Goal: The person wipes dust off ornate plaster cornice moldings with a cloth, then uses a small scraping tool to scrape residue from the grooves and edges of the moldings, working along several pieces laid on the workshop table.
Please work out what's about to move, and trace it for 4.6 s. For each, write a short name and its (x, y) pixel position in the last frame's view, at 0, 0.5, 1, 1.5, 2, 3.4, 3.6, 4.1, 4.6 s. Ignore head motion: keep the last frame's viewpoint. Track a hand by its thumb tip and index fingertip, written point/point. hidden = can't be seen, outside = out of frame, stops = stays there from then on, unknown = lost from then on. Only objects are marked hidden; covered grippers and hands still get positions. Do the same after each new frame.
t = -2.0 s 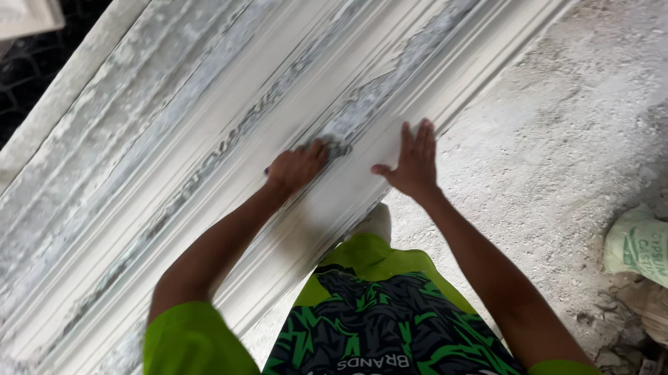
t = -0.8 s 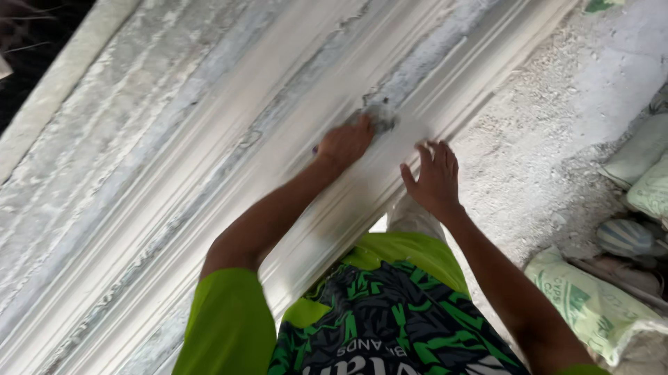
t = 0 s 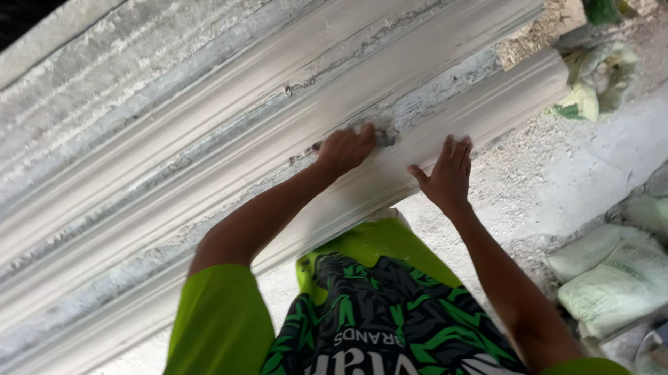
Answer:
small metal putty knife: (360, 141) (371, 140) (429, 107) (428, 106) (492, 65) (456, 82) (449, 83) (480, 67) (577, 91)
left hand: (368, 142)/(370, 130) (377, 143)/(378, 133) (438, 108)/(438, 98) (432, 115)/(443, 95) (499, 66)/(493, 63) (467, 82)/(464, 72) (467, 81)/(464, 70) (498, 62)/(491, 51) (559, 77)/(541, 72)
right hand: (404, 165)/(452, 130) (411, 165)/(450, 135) (514, 111)/(556, 79) (513, 102)/(564, 53) (512, 102)/(562, 56) (513, 93)/(512, 69) (518, 99)/(526, 72) (565, 103)/(553, 96) (590, 105)/(570, 90)

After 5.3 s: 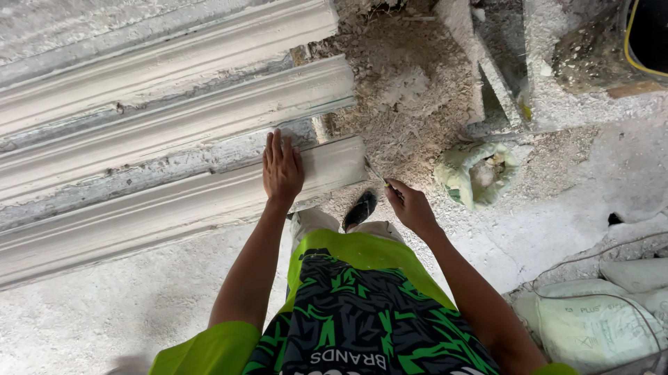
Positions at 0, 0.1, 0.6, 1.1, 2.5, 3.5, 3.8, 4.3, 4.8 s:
small metal putty knife: (384, 181) (388, 182) (384, 173) (381, 161) (370, 79) (354, 26) (346, 9) (340, 5) (325, 4)
left hand: (298, 139)/(288, 123) (299, 139)/(288, 122) (298, 139)/(288, 119) (301, 139)/(281, 111) (297, 136)/(275, 110) (294, 138)/(273, 112) stops
right hand: (385, 192)/(386, 179) (383, 188)/(384, 176) (385, 181)/(387, 168) (379, 165)/(382, 153) (363, 81)/(366, 73) (341, 21)/(348, 15) (337, 8)/(345, 4) (333, 4)/outside (332, 7)/(332, 3)

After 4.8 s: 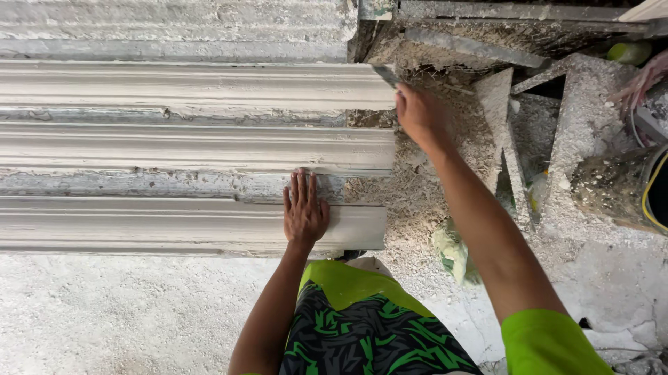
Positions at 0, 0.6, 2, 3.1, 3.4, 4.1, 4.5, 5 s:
small metal putty knife: (396, 84) (416, 69) (357, 182) (33, 321) outside outside outside outside
left hand: (324, 194)/(312, 164) (327, 192)/(313, 162) (313, 211)/(305, 215) (43, 318)/(71, 307) outside outside outside outside
right hand: (402, 90)/(402, 84) (412, 72)/(410, 76) (363, 191)/(361, 183) (44, 331)/(38, 326) outside/(2, 305) outside outside outside

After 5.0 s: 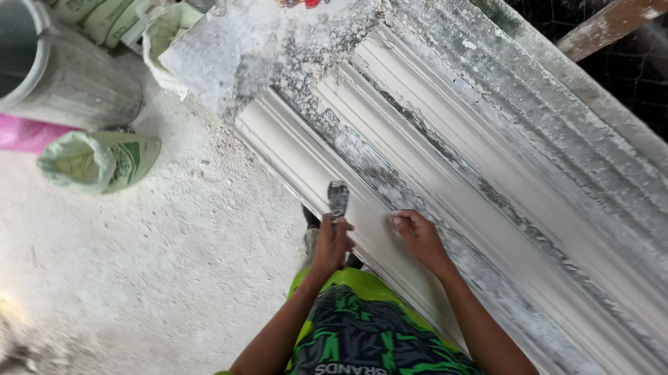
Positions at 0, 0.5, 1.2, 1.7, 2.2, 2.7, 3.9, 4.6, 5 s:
small metal putty knife: (337, 208) (372, 177) (450, 117) (424, 82) (452, 105) (402, 84) (404, 70) (418, 80) (425, 89)
left hand: (344, 222)/(345, 222) (373, 177)/(369, 186) (428, 115)/(439, 96) (391, 82)/(395, 80) (436, 91)/(429, 73) (400, 87)/(405, 84) (405, 82)/(422, 82) (428, 95)/(429, 95) (426, 105)/(445, 106)
right hand: (396, 222)/(393, 216) (359, 203)/(382, 178) (452, 131)/(458, 122) (421, 86)/(420, 78) (446, 122)/(462, 114) (505, 221)/(527, 219) (504, 237)/(532, 243) (553, 266)/(579, 263) (561, 283)/(583, 279)

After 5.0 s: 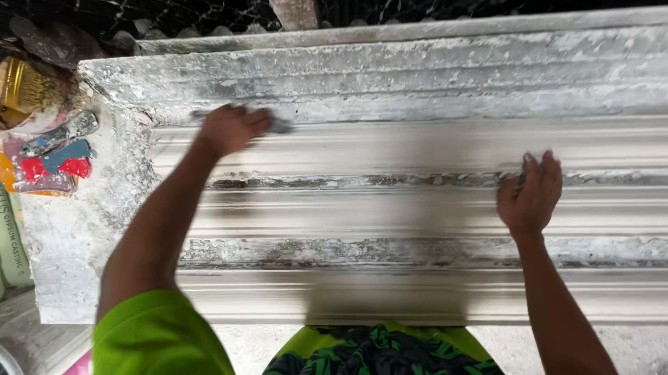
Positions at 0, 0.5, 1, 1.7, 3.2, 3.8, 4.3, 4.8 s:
small metal putty knife: (245, 121) (327, 117) (399, 113) (526, 106) outside outside outside outside
left hand: (262, 131)/(278, 115) (329, 124)/(341, 117) (411, 123)/(409, 118) (548, 117)/(542, 109) outside outside outside outside
right hand: (512, 174)/(528, 154) (510, 176)/(531, 155) (504, 173)/(527, 153) (497, 180)/(518, 156) outside outside outside outside

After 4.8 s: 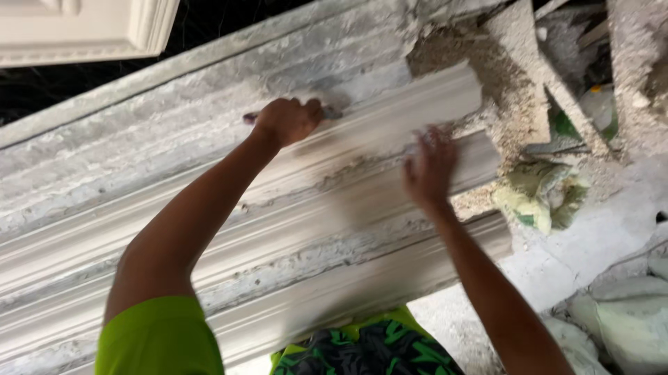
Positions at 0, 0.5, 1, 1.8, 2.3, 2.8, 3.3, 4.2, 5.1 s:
small metal putty knife: (294, 116) (397, 75) (412, 62) (155, 365) outside outside outside outside outside
left hand: (321, 117)/(316, 111) (417, 82)/(411, 80) (433, 63)/(429, 56) outside/(154, 361) outside outside outside outside outside
right hand: (398, 150)/(410, 124) (446, 133)/(454, 108) (447, 130)/(455, 100) (190, 261)/(178, 249) outside outside outside outside outside

